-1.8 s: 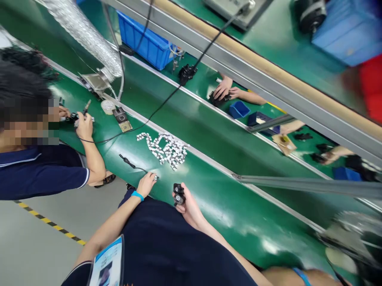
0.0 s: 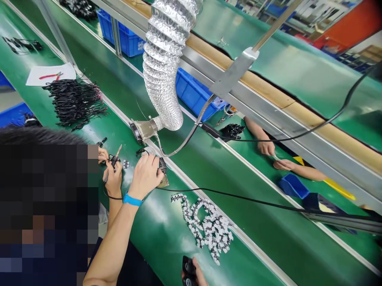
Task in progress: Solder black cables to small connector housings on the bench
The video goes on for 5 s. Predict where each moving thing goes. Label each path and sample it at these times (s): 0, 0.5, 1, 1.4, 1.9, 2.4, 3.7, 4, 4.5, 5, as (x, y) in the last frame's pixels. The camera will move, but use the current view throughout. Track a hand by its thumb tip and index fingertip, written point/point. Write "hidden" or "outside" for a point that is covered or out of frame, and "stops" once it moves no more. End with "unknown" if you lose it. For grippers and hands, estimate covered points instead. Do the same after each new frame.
black cable with small circuit board: (141, 151) (133, 154) stops
bunch of black connector housings: (190, 278) (182, 266) (177, 265) (177, 230) (168, 230) (155, 209) (154, 215) stops
left hand: (157, 169)/(159, 164) (134, 173)/(132, 166) (162, 184)/(159, 192) (178, 237)/(175, 216) (167, 230)/(169, 219) (157, 215)/(155, 203) (156, 231)/(148, 216) stops

